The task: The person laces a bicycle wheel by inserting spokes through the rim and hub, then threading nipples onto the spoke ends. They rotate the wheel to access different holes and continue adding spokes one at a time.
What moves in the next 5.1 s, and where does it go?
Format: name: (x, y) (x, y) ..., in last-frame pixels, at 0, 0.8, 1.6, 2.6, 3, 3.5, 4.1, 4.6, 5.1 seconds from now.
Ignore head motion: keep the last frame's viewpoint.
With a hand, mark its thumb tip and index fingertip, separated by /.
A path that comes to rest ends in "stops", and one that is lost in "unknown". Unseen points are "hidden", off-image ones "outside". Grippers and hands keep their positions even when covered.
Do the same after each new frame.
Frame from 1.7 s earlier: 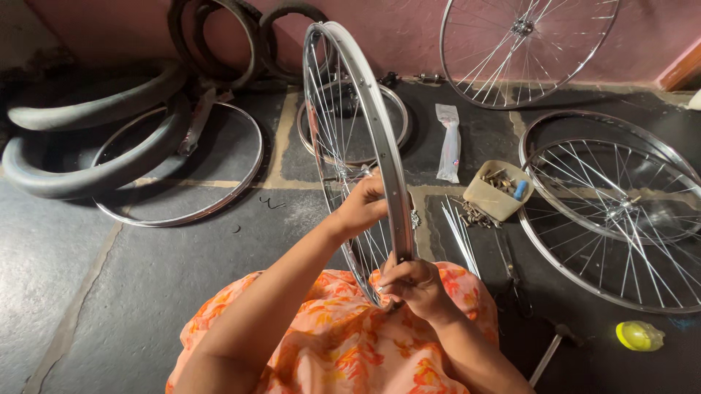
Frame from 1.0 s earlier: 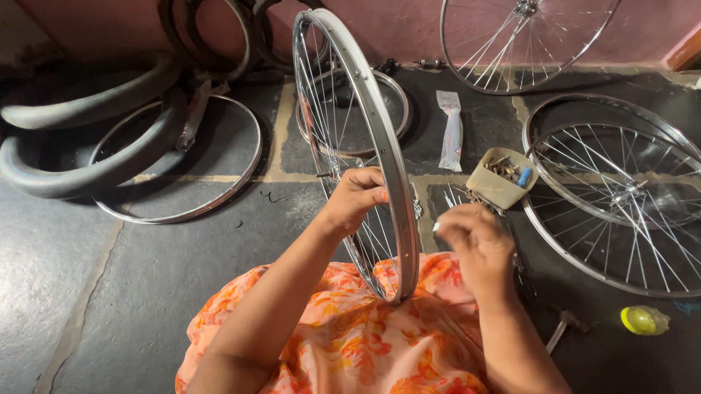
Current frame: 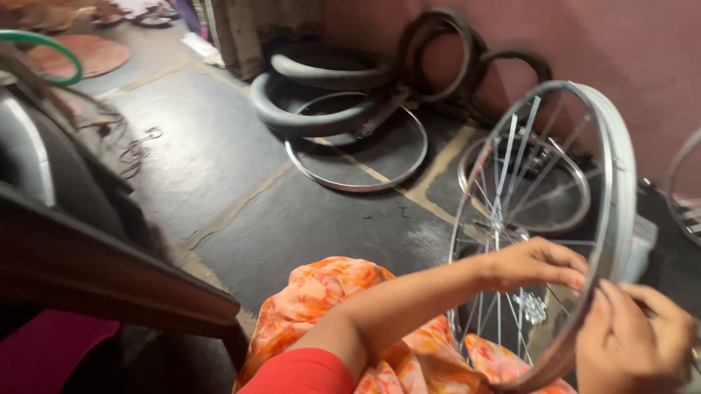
partly laced silver bicycle wheel: (537, 232) (529, 233) (516, 227) (513, 226) (522, 226) (520, 227) (524, 229) (526, 228) (516, 223)
left hand: (576, 282)/(587, 284) (553, 283)/(573, 278) (536, 270)/(543, 279) (535, 271)/(536, 283) (533, 261)/(545, 264) (529, 266)/(540, 271) (530, 277)/(538, 277) stops
right hand: (605, 304)/(604, 296) (581, 303)/(578, 289) (532, 341)/(571, 327) (532, 341)/(566, 322) (549, 293)/(558, 273) (561, 292)/(564, 273) (569, 293)/(574, 283) (554, 292)/(561, 275) (504, 370)/(537, 346)

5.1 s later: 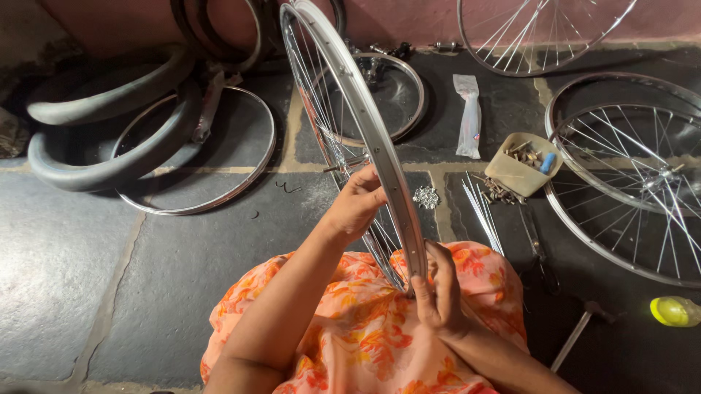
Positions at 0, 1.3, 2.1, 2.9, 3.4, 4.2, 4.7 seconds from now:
partly laced silver bicycle wheel: (353, 151) (352, 149) (352, 155) (357, 161) (353, 160) (309, 137) (324, 140)
left hand: (389, 191)/(396, 184) (403, 222)/(409, 212) (400, 224)/(410, 215) (410, 248)/(417, 220) (411, 248)/(418, 209) (292, 201)/(294, 157) (262, 225)/(267, 187)
right hand: (415, 274)/(426, 239) (414, 227)/(429, 212) (414, 232)/(403, 219) (418, 178)/(403, 156) (362, 82)/(346, 70) (404, 144)/(403, 119) (480, 238)/(493, 223)

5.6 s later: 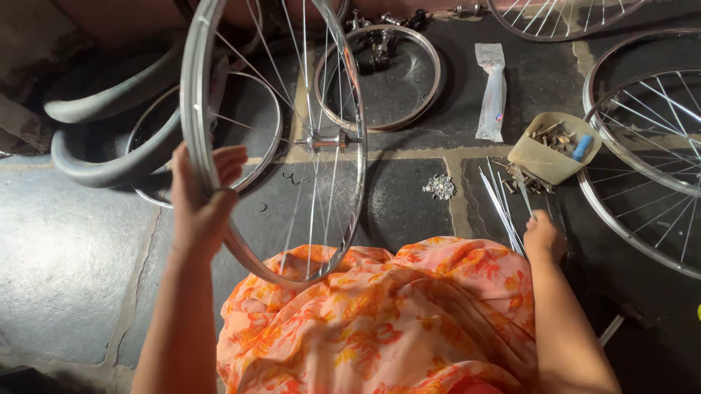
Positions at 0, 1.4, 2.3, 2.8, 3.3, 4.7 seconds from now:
partly laced silver bicycle wheel: (278, 129) (291, 133) (300, 141) (318, 145) (306, 147) (292, 146)
thin steel spoke: (525, 197) (366, 149) (340, 145) (317, 161) (286, 161) (291, 116)
left hand: (227, 195)/(200, 137) (203, 192)/(195, 126) (239, 207)/(223, 144) (292, 150)/(300, 149) (236, 127)/(247, 130) (270, 65)/(278, 52)
right hand: (529, 216)/(531, 213) (393, 148)/(387, 148) (376, 154)/(370, 142) (359, 174)/(359, 149) (356, 176)/(359, 128) (347, 173)/(351, 148)

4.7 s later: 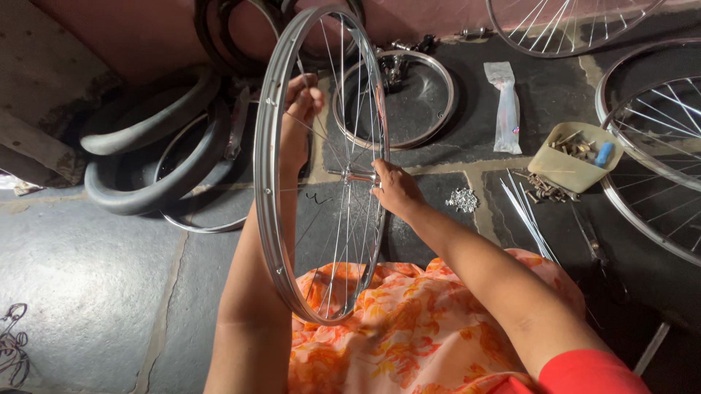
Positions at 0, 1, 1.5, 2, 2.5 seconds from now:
partly laced silver bicycle wheel: (323, 165) (323, 172) (334, 176) (327, 160) (341, 155)
thin steel spoke: (324, 137) (316, 200) (326, 210) (328, 201) (331, 184)
left hand: (306, 91)/(313, 79) (303, 240)/(295, 201) (306, 255)/(320, 216) (302, 258)/(310, 226) (312, 258)/(327, 223)
right hand: (373, 190)/(376, 165) (376, 173)/(372, 170) (447, 188)/(436, 170) (458, 212)/(458, 208) (453, 216)/(456, 212)

